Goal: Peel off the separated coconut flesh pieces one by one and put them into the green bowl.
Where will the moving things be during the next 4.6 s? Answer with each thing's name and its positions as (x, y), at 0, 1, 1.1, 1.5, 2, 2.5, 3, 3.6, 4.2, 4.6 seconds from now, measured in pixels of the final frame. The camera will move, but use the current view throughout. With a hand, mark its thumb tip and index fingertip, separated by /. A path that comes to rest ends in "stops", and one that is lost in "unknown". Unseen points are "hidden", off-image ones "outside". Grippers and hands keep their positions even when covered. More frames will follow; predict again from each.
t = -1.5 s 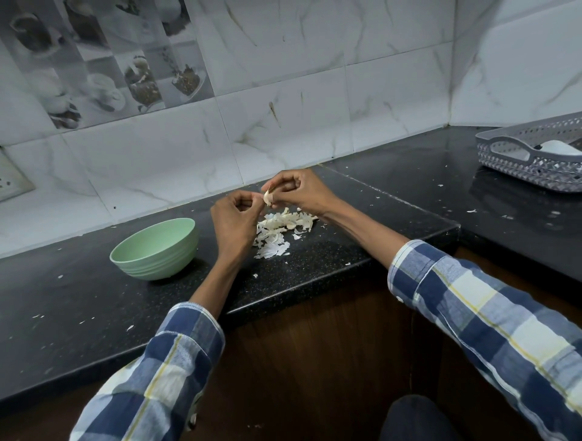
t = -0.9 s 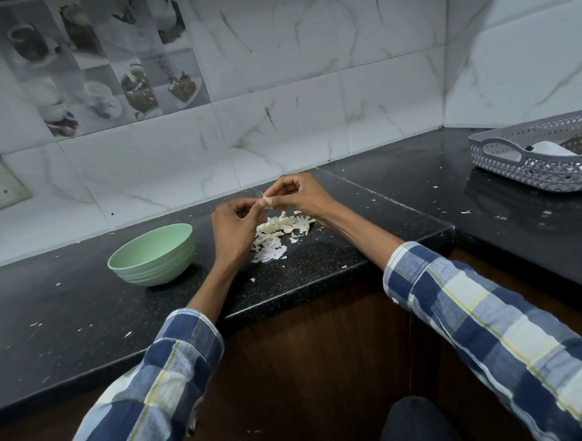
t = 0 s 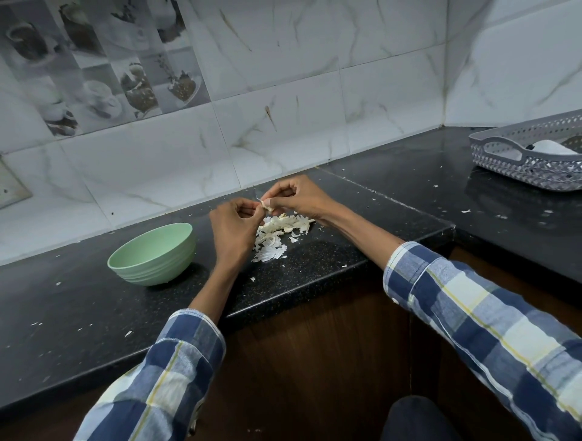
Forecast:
left hand: (265, 203)/(264, 207) (254, 197)/(254, 215) (253, 196)/(254, 215) (254, 191)/(258, 214) (250, 197)/(258, 213) (254, 200)/(263, 212) (255, 197)/(263, 209) (264, 196)/(263, 214) (263, 194)/(259, 198) (262, 200)/(264, 201)

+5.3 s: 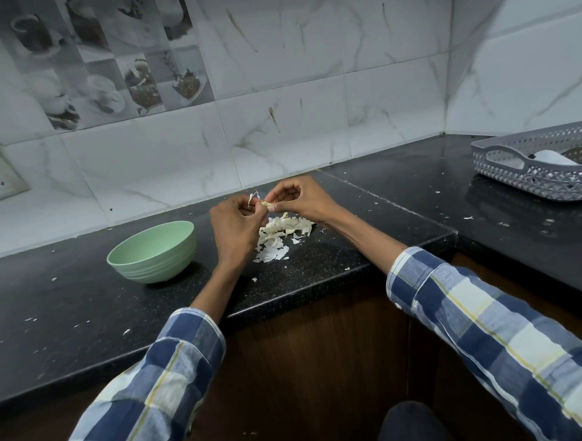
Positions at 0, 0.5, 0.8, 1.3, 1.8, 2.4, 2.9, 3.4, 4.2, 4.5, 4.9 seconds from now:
small pale garlic clove: (268, 206) (265, 199) (266, 199) (270, 195) (274, 193) (270, 191) (270, 188) (271, 193) (270, 201) stops
left hand: (262, 203)/(264, 207) (259, 199)/(262, 202) (260, 201)/(262, 203) (255, 199)/(262, 202) (288, 219)/(279, 215) (279, 217)/(271, 210) (285, 215)/(280, 214) (267, 196)/(265, 198) stops
right hand: (270, 211)/(271, 201) (273, 205)/(271, 197) (269, 201)/(269, 197) (277, 196)/(271, 193) (279, 189)/(273, 189) (276, 195)/(271, 190) (278, 195)/(275, 188) (274, 203)/(275, 190) (270, 206)/(274, 196) (269, 209)/(271, 196) (267, 205)/(271, 196)

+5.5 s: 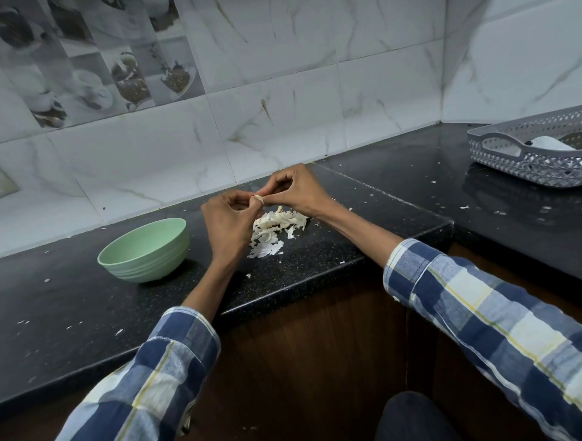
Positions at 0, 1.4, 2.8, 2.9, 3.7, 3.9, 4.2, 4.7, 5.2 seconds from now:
left hand: (259, 195)/(258, 197) (252, 196)/(255, 199) (261, 193)/(258, 192) (258, 193)/(257, 194) (261, 196)/(256, 204) (261, 198)/(256, 204) (260, 201)/(254, 205) (258, 198)/(254, 204) (280, 209)/(263, 204)
right hand: (260, 201)/(263, 194) (262, 197)/(264, 190) (264, 198)/(264, 187) (264, 199)/(264, 188) (261, 202)/(259, 197) (262, 201)/(258, 198) (260, 199)/(261, 194) (263, 199)/(262, 199) (268, 193)/(270, 194)

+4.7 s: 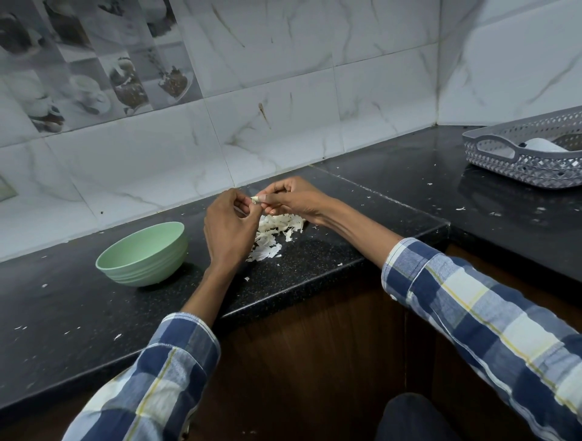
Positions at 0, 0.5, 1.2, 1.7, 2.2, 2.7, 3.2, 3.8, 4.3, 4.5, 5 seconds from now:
small pale garlic clove: (256, 199) (263, 194) (200, 209) hidden hidden hidden hidden hidden hidden hidden hidden
small pale garlic clove: hidden hidden hidden hidden hidden hidden hidden hidden (312, 210) (301, 191) (283, 199)
left hand: (256, 202)/(252, 207) (278, 212)/(261, 207) (184, 198)/(186, 205) (170, 203)/(175, 205) (244, 211)/(257, 197) (259, 206)/(260, 215) (269, 209)/(260, 224) (269, 213)/(266, 204) (273, 224)/(271, 219) (275, 216)/(268, 217) (264, 209)/(264, 211)
right hand: (261, 202)/(260, 202) (266, 196)/(268, 197) (207, 212)/(208, 207) (206, 210)/(205, 209) (281, 223)/(283, 221) (282, 221)/(283, 218) (287, 217)/(288, 207) (281, 210)/(283, 204) (313, 213)/(315, 208) (301, 193)/(305, 188) (286, 198)/(288, 198)

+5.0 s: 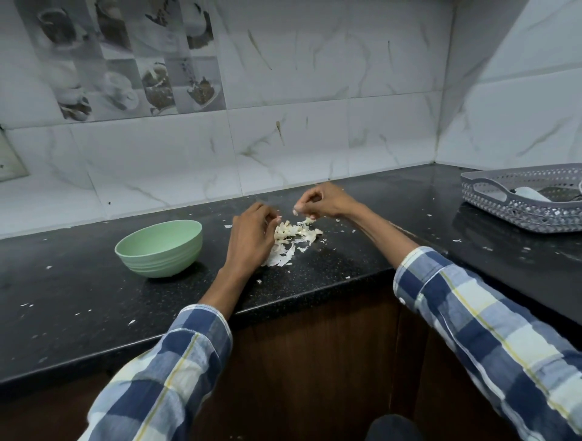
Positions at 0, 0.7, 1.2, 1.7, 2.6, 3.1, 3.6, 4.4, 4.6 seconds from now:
small pale garlic clove: (296, 212) (276, 211) (270, 211) (271, 212) (273, 208) stops
left hand: (278, 219)/(279, 221) (278, 210)/(273, 210) (271, 209)/(270, 209) (267, 212)/(266, 214) (266, 210)/(268, 212) (282, 216)/(271, 213) (279, 217)/(270, 215) (281, 211)/(274, 212) (278, 210)/(274, 211)
right hand: (299, 211)/(300, 211) (279, 214)/(279, 209) (273, 213)/(275, 208) (275, 215)/(273, 210) (280, 205)/(277, 206) (277, 210)/(274, 206) (277, 215)/(276, 206) (282, 210)/(291, 199) (282, 210)/(289, 200)

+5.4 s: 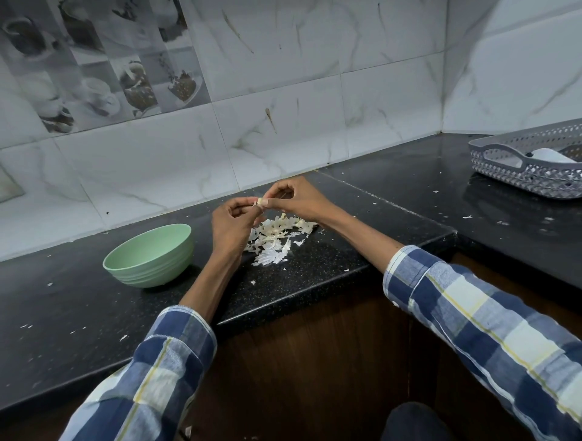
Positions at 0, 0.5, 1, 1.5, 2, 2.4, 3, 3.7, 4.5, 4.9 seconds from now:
left hand: (263, 205)/(256, 203) (264, 208)/(261, 206) (262, 207)/(259, 202) (261, 212)/(260, 204) (255, 210)/(254, 200) (260, 204)/(258, 202) (255, 195)/(259, 208) (251, 193)/(251, 210) (254, 198)/(260, 209) (252, 197)/(259, 209)
right hand: (265, 204)/(268, 202) (267, 203)/(269, 203) (269, 201)/(271, 200) (270, 203)/(270, 205) (273, 190)/(267, 193) (264, 205)/(269, 201) (263, 204)/(265, 200) (260, 205)/(263, 201) (265, 208)/(260, 203) (266, 205)/(262, 202)

